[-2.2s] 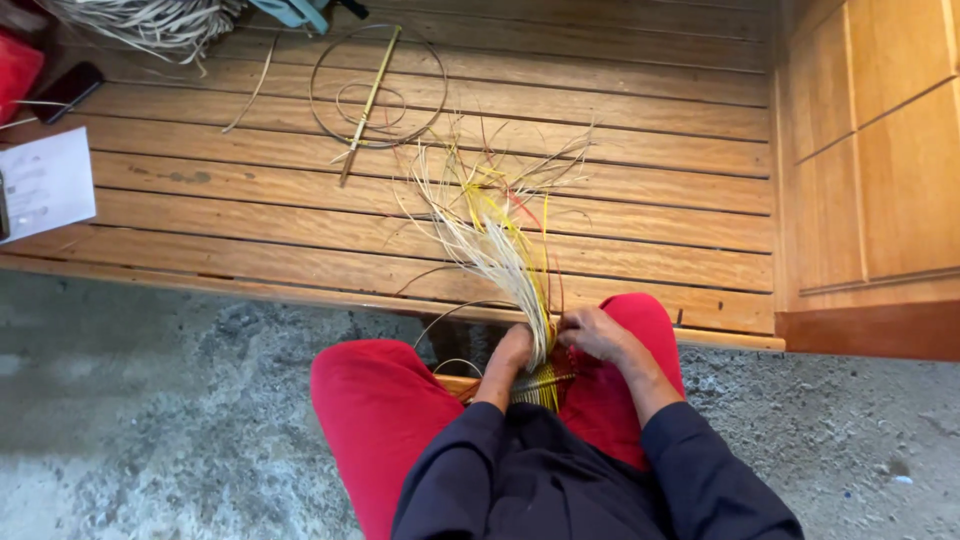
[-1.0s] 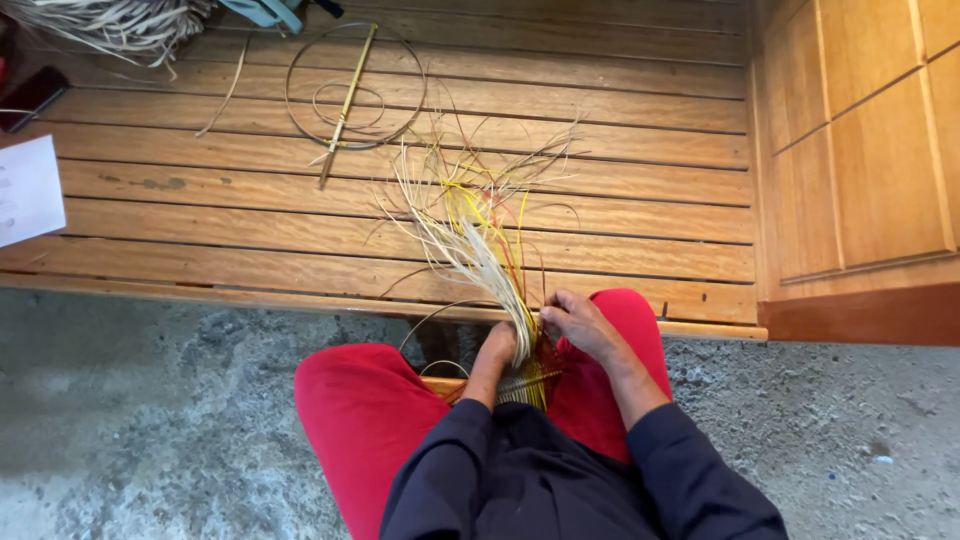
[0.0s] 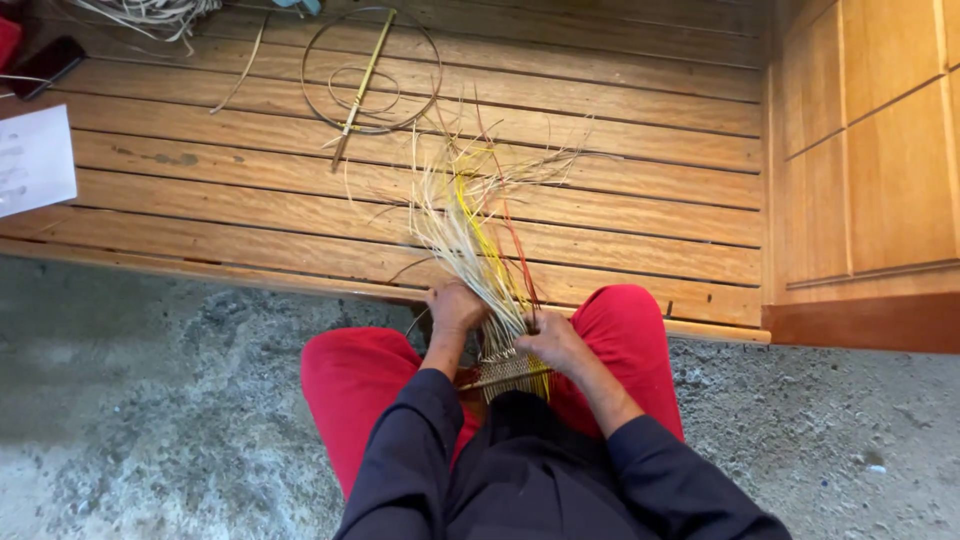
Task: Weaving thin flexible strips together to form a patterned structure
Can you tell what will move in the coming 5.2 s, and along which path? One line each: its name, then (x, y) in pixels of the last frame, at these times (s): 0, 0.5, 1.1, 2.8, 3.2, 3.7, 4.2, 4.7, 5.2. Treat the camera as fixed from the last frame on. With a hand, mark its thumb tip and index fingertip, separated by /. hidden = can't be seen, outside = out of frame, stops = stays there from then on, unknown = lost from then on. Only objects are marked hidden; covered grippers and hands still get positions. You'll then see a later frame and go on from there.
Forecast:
weaving of cream, yellow and red strips: (507, 322) (523, 320) (521, 329) (521, 342) (501, 325) (519, 354) (514, 348) (509, 360) (522, 365)
left hand: (483, 296)/(470, 294) (529, 289)/(529, 280) (489, 246)/(492, 238) (504, 298)/(503, 280) (580, 357)/(579, 339) (616, 447)/(620, 411) (542, 387)/(546, 386) (479, 367)/(473, 362) (499, 363)/(490, 362)
right hand: (515, 345)/(512, 328) (536, 335)/(529, 316) (584, 376)/(574, 374) (740, 518)/outside (749, 448)/(748, 437) (575, 325)/(570, 320) (551, 324)/(552, 340) (547, 329)/(543, 332) (563, 342)/(561, 347)

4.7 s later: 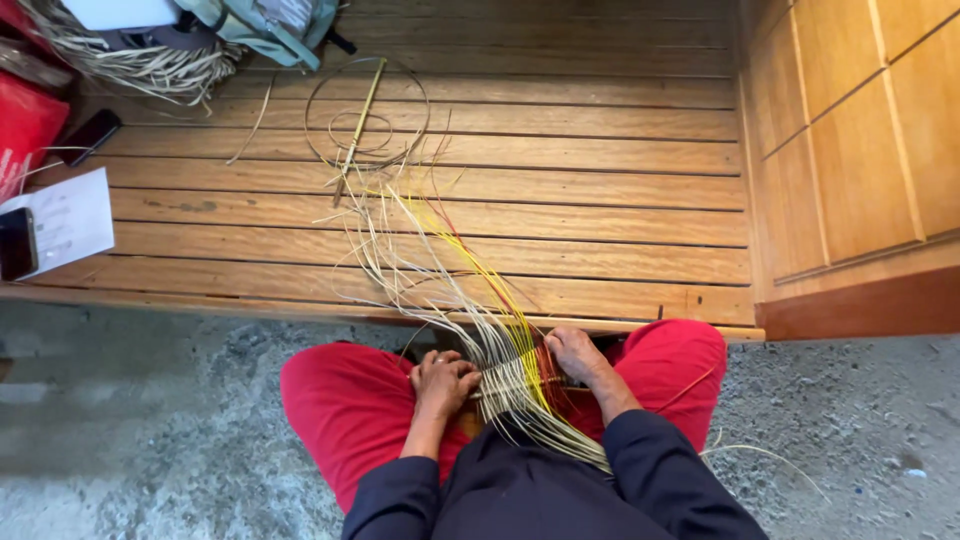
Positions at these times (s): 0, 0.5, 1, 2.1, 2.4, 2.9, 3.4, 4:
weaving of cream, yellow and red strips: (510, 368) (522, 372) (522, 380) (533, 383) (537, 381) stops
left hand: (479, 375)/(474, 371) (498, 370)/(490, 370) (495, 378)/(486, 379) (511, 382)/(508, 379) (512, 378)/(508, 375) (514, 383)/(507, 379) (514, 376)/(508, 378) (501, 379)/(491, 362)
right hand: (546, 336)/(543, 340) (562, 348)/(560, 353) (563, 361)/(559, 364) (561, 360)/(564, 364) (566, 366)/(569, 370) (569, 379)/(568, 374) (576, 383)/(574, 380) (587, 379)/(585, 365)

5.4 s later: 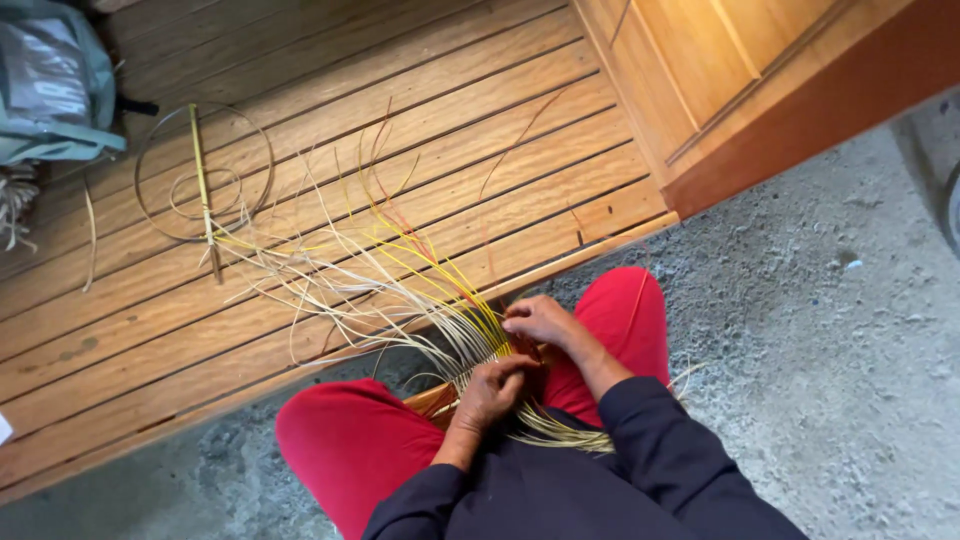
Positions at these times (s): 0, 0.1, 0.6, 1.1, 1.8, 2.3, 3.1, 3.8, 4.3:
weaving of cream, yellow and red strips: (480, 342) (479, 329) (503, 356) (502, 358) (504, 355) (505, 357) (502, 352) (507, 361) (509, 364)
left hand: (523, 375)/(539, 364) (509, 354)/(520, 340) (516, 321)/(510, 316) (528, 303)/(511, 321) (504, 331)/(500, 327) (504, 324)/(497, 321) (502, 321)/(496, 319) (512, 334)/(507, 333) (503, 328)/(504, 331)
right hand: (501, 324)/(502, 314) (500, 315)/(503, 306) (522, 318)/(520, 323) (521, 320)/(517, 325) (501, 320)/(503, 314) (512, 331)/(506, 321) (505, 335)/(501, 331) stops

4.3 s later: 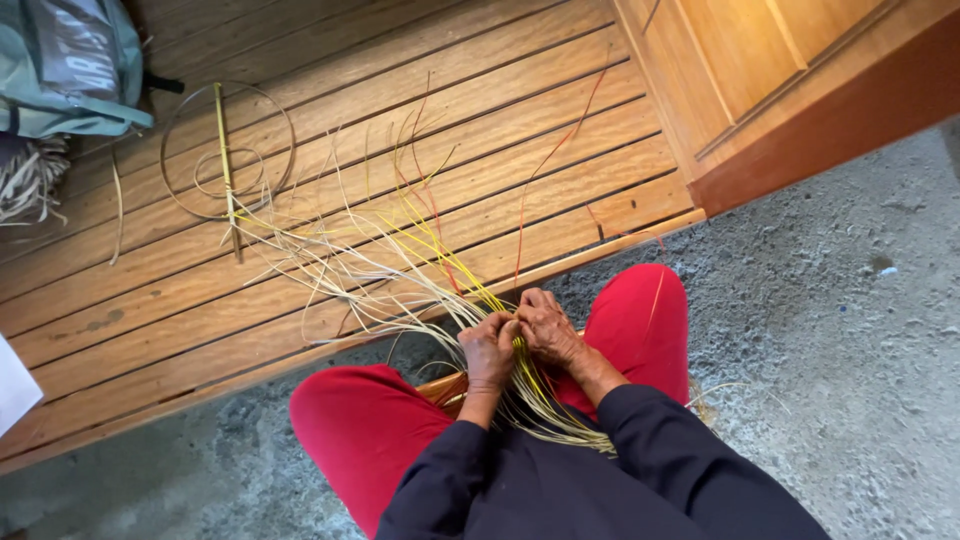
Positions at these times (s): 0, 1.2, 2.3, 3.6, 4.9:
left hand: (516, 320)/(517, 324) (528, 316)/(526, 315) (530, 322)/(521, 324) (535, 294)/(519, 299) (534, 300)/(523, 312)
right hand: (518, 324)/(519, 324) (533, 313)/(531, 321) (532, 316)/(529, 322) (532, 315)/(533, 322) (528, 306)/(531, 316)

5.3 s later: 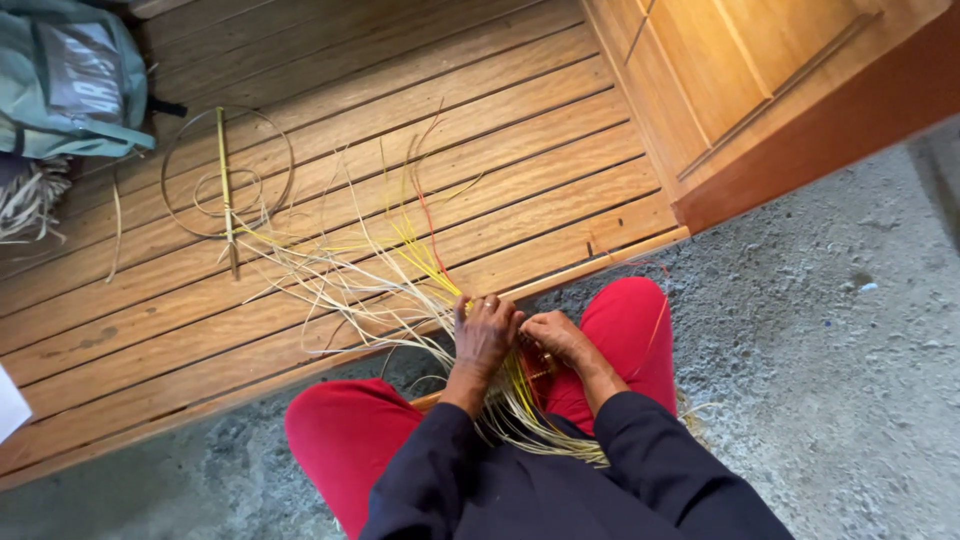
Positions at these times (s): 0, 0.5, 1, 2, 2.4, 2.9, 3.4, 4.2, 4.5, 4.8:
weaving of cream, yellow and red strips: (511, 368) (516, 369) (507, 370) (523, 372) (512, 372) (517, 360) (500, 342) (501, 361) stops
left hand: (524, 311)/(509, 313) (530, 318)/(515, 330) (565, 282)/(573, 264) (526, 334)/(514, 338) (558, 300)/(557, 303) (527, 339)/(534, 336) (523, 340)/(529, 338) (479, 373)/(474, 371) (463, 391)/(463, 389) (462, 391)/(461, 391)
right hand: (520, 330)/(519, 335) (523, 338)/(517, 331) (530, 330)/(534, 333) (525, 332)/(521, 333) (526, 331)/(526, 334) (526, 323)/(531, 332) (530, 317)/(533, 325) (527, 347)/(525, 317) stops

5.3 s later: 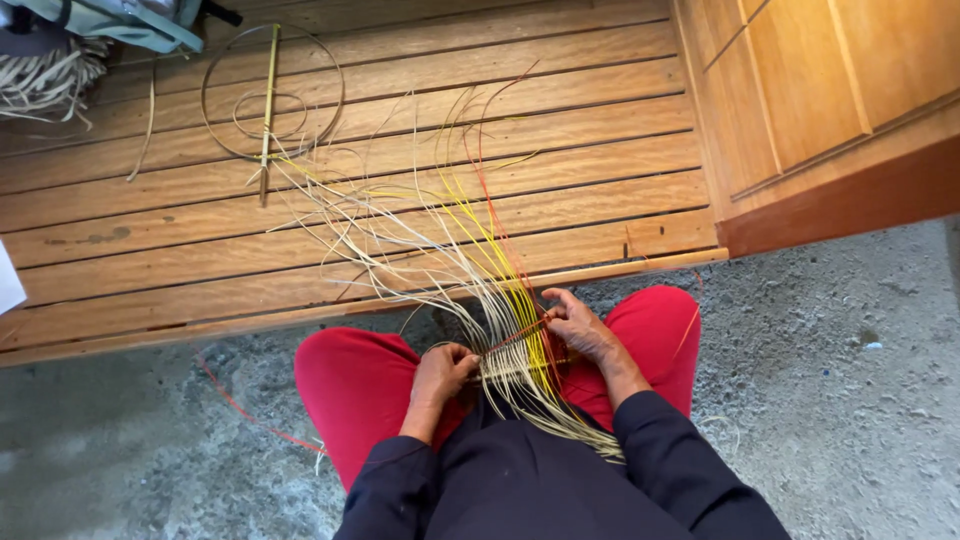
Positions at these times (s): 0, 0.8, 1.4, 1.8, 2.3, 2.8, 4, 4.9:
weaving of cream, yellow and red strips: (513, 339) (513, 341) (514, 339) (519, 340) (535, 347) stops
left hand: (477, 360)/(473, 360) (476, 360)/(472, 362) (476, 358)/(472, 361) (488, 354)/(489, 357) (544, 327)/(530, 310) (545, 328)/(540, 325) stops
right hand: (546, 327)/(539, 297) (546, 322)/(540, 298) (548, 326)/(540, 317) (553, 329)/(552, 309) (560, 303)/(557, 305) (545, 321)/(543, 312) (557, 307)/(555, 308) (546, 320)/(549, 317)

